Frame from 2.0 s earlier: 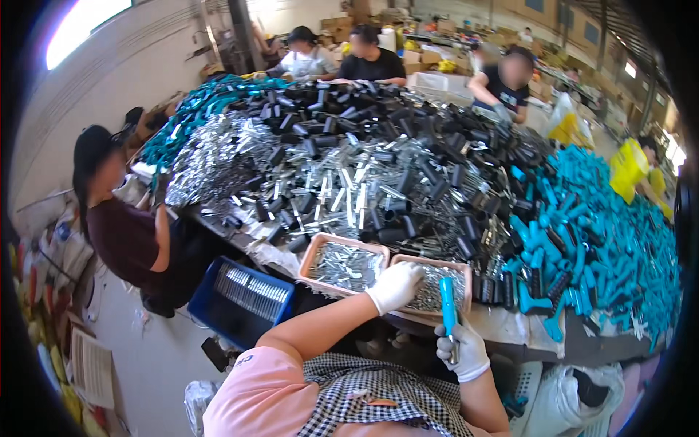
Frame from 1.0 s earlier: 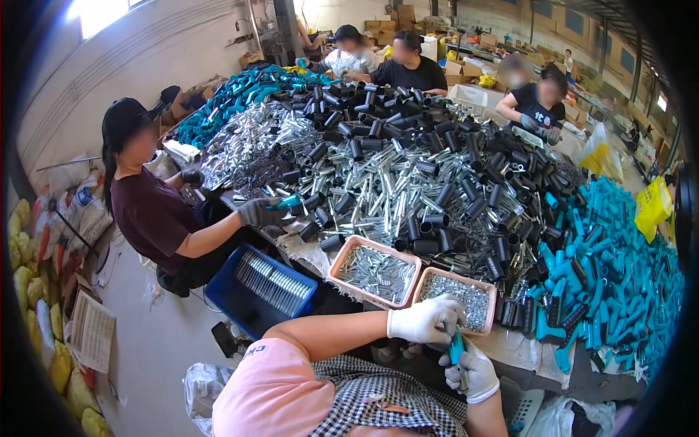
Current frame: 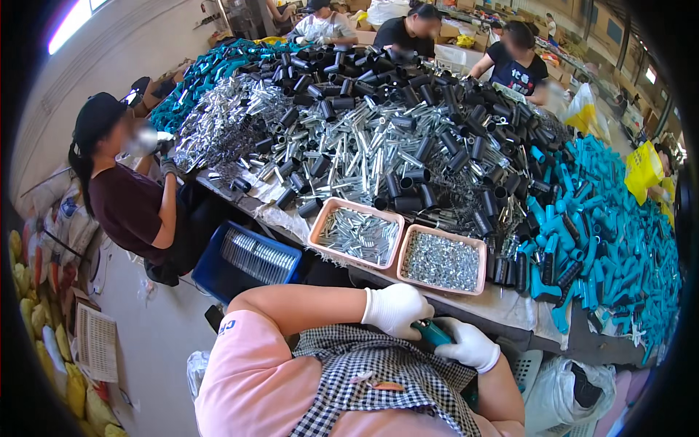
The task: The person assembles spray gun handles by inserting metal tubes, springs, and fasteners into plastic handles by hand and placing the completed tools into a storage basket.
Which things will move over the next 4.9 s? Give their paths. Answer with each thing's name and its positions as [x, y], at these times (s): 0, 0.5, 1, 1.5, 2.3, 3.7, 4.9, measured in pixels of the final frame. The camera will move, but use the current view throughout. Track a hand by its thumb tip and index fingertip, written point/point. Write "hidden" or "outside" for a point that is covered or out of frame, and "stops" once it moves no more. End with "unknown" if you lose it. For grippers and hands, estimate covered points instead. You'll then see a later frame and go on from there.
teal tube with metal barrel: [435, 334] [425, 320] [423, 306] [456, 278] [415, 321] [422, 320] [428, 338]
black plastic grip sleeve: hidden hidden hidden hidden [425, 291] [433, 322] [437, 338]
left hand: [414, 335]/[423, 317] [409, 329]/[408, 313] [407, 311]/[411, 294] [407, 197]/[404, 175] [427, 259]/[441, 277] [419, 335]/[422, 313] [431, 355]/[431, 336]
right hand: [436, 348]/[430, 321] [429, 338]/[433, 309] [427, 320]/[433, 279] [467, 296]/[451, 279] [411, 322]/[393, 319] [456, 330]/[456, 321] [569, 315]/[571, 298]

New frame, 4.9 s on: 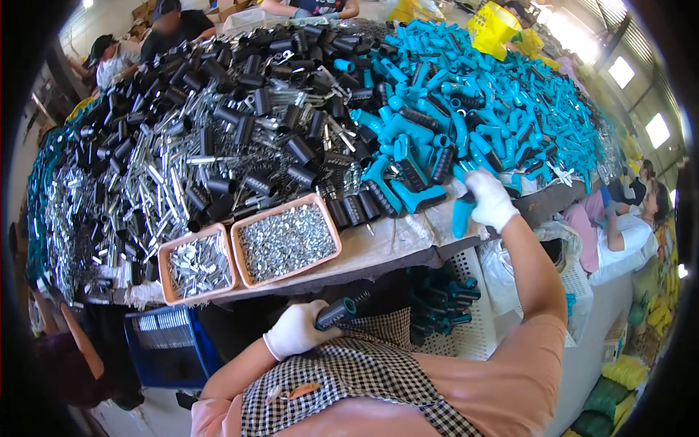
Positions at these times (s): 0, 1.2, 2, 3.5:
teal tube with metal barrel: [325, 319] [277, 340] [287, 352] [283, 341]
black plastic grip sleeve: [334, 314] [306, 330] [312, 349] [303, 331]
teal L-shaped plastic handle: [463, 211] [346, 331] [365, 339] [329, 315]
left hand: [339, 334]/[328, 314] [289, 344]/[285, 332] [297, 346]/[296, 334] [301, 353]/[299, 344]
right hand: [471, 203]/[464, 185] [338, 340]/[318, 322] [356, 304]/[326, 285] [325, 336]/[305, 313]

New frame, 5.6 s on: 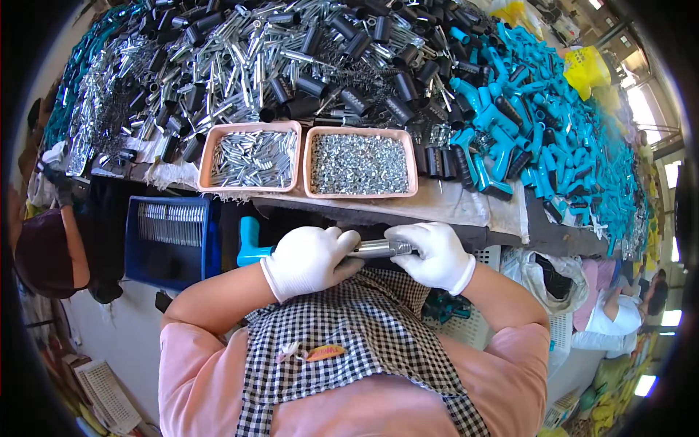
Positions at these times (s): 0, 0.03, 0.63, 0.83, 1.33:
teal tube with metal barrel: [347, 250] [346, 250] [339, 261] [331, 259] [319, 288]
black plastic grip sleeve: hidden hidden hidden [265, 256] [275, 292]
teal L-shaped plastic handle: [250, 249] [248, 249] [235, 251] [231, 251] [246, 303]
left hand: [356, 268]/[352, 245] [355, 268]/[350, 245] [352, 273]/[353, 257] [347, 272]/[338, 253] [339, 288]/[338, 299]
right hand: [394, 263]/[389, 235] [392, 263]/[387, 232] [393, 267]/[391, 249] [386, 273]/[388, 259] [389, 281]/[380, 268]

